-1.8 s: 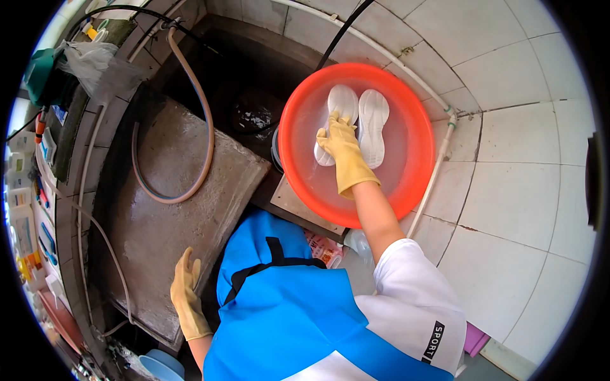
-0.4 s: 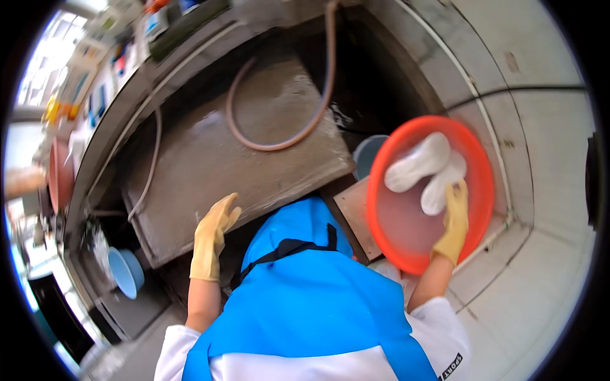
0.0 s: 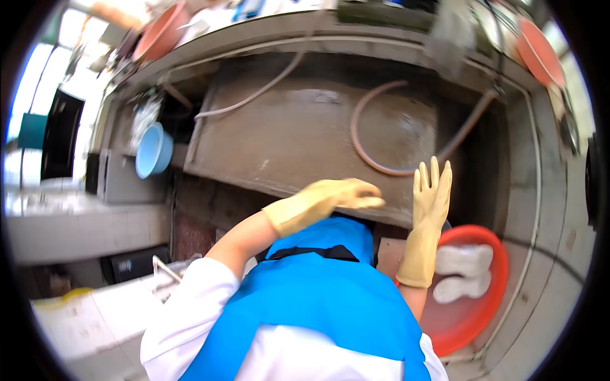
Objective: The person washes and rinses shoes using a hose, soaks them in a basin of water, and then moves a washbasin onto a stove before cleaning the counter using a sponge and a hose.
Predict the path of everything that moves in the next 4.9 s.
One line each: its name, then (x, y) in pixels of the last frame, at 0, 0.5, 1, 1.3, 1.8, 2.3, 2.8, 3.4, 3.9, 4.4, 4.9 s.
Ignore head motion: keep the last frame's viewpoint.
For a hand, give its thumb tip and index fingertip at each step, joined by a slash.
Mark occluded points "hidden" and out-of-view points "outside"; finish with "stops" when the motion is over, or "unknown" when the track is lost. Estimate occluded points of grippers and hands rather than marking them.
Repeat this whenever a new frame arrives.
long pink hose with blue stripe: (400, 172) (400, 172) (400, 172) (400, 172) (387, 184) (360, 197) (345, 187) (343, 192) (337, 177) (291, 151) (272, 93)
left hand: (382, 206)/(376, 197) (402, 176)/(397, 178) (325, 135)/(321, 122) (371, 107)/(367, 88) (355, 125)/(359, 98) (332, 163)/(321, 125) (309, 163)/(303, 126) (306, 165)/(301, 129) (289, 148)/(284, 133) (250, 143)/(252, 146) (239, 88)/(240, 92)
right hand: (450, 175)/(448, 162) (423, 111)/(410, 107) (491, 114)/(499, 100) (482, 129)/(495, 127) (414, 109)/(407, 113) (347, 71)/(345, 82) (317, 60)/(318, 73) (315, 97)/(305, 85) (299, 141)/(317, 126) (292, 144)/(283, 135) (281, 91)/(270, 84)

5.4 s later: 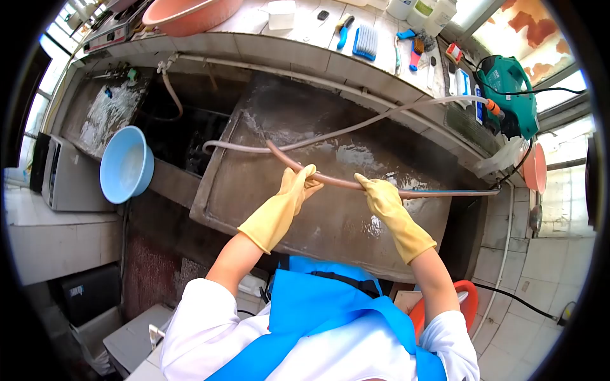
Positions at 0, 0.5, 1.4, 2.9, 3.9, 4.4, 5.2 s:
long pink hose with blue stripe: (355, 186) (351, 226) (389, 288) (387, 248) (398, 239) (413, 270) (428, 310)
left hand: (313, 166)/(312, 172) (311, 228)/(312, 232) (367, 270)/(366, 275) (323, 238)/(328, 247) (360, 172)/(359, 175) (406, 206)/(400, 207) (412, 281)/(407, 291)
right hand: (371, 189)/(359, 175) (373, 232)/(357, 220) (411, 297)/(401, 284) (386, 260)/(371, 246) (389, 232)/(390, 212) (411, 263)/(412, 253) (441, 315)/(438, 305)

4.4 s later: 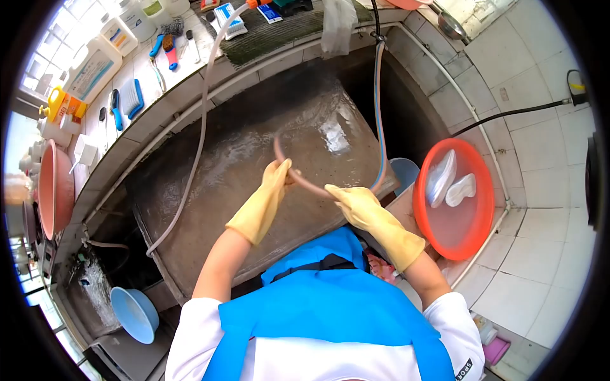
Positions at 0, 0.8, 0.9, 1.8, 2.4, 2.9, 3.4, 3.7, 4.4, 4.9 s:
long pink hose with blue stripe: (367, 191) (422, 207) (427, 205) (331, 211) (324, 213) (156, 299) stops
left hand: (288, 159)/(289, 162) (364, 210)/(370, 221) (372, 206)/(378, 218) (262, 264)/(275, 264) (224, 259)/(232, 251) (214, 291)/(221, 284) (210, 310)/(212, 308) (210, 301)/(210, 298) (238, 339)/(238, 338) (213, 363)/(216, 360)
right hand: (336, 202)/(330, 192) (425, 216)/(410, 210) (435, 214)/(420, 206) (320, 238)/(303, 239) (315, 206)/(302, 200) (353, 146)/(354, 132) (390, 38)/(382, 46) (396, 37)/(388, 47) (371, 63)/(373, 66) (155, 226)/(160, 218)

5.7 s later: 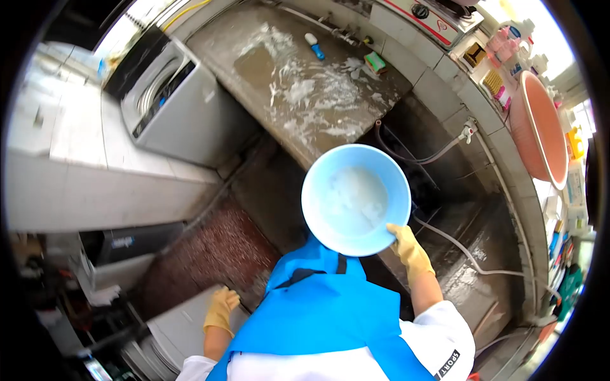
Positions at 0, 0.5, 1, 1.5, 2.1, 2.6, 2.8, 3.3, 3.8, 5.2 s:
light blue washbasin: (356, 200) (362, 125) outside outside outside outside stops
short pink hose with blue stripe: (419, 161) (419, 161) (419, 161) (419, 161) (419, 161) (419, 161) (419, 161) (419, 161) (419, 161) (384, 188)
green sponge: (375, 63) (375, 63) (375, 63) (375, 63) (375, 63) (375, 63) (375, 63) (375, 63) (375, 63) (378, 79)
left hand: (224, 288)/(228, 289) (218, 162)/(219, 167) (216, 115)/(215, 119) (230, 121)/(227, 128) (231, 113)/(229, 119) (243, 77)/(238, 82) (305, 90)/(304, 102) (378, 130)/(369, 134) (342, 99)/(349, 101) (370, 78)/(379, 73)
right hand: (389, 225)/(383, 220) (392, 168)/(392, 167) outside outside outside (361, 30)/(386, 39) (348, 76)/(359, 86) (427, 121)/(438, 131) (470, 146)/(472, 142) (366, 143)/(368, 156)

